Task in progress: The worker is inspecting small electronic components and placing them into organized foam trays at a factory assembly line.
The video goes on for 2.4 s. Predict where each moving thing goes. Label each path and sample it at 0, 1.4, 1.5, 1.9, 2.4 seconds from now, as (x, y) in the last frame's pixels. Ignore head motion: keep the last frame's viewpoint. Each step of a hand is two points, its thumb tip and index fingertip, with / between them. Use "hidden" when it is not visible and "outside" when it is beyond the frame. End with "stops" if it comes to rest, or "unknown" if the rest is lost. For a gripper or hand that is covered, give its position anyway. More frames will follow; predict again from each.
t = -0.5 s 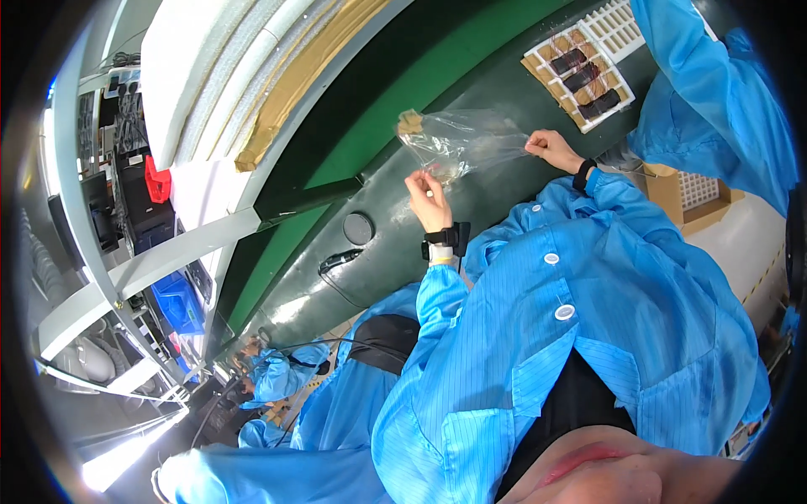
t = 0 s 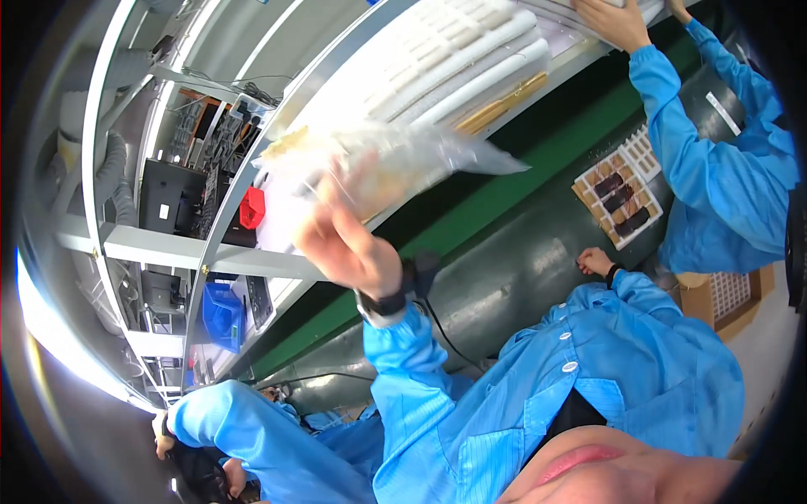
clear plastic bag with small tan parts: (385, 160) (364, 73) (377, 66) (410, 47) (410, 47)
left hand: (335, 208)/(330, 201) (318, 110)/(303, 114) (338, 85)/(315, 80) (414, 81)/(384, 53) (536, 274)/(524, 256)
right hand: (578, 258)/(577, 260) (587, 251)/(586, 252) (590, 253)/(589, 255) (591, 256)/(590, 257) (593, 300)/(593, 303)

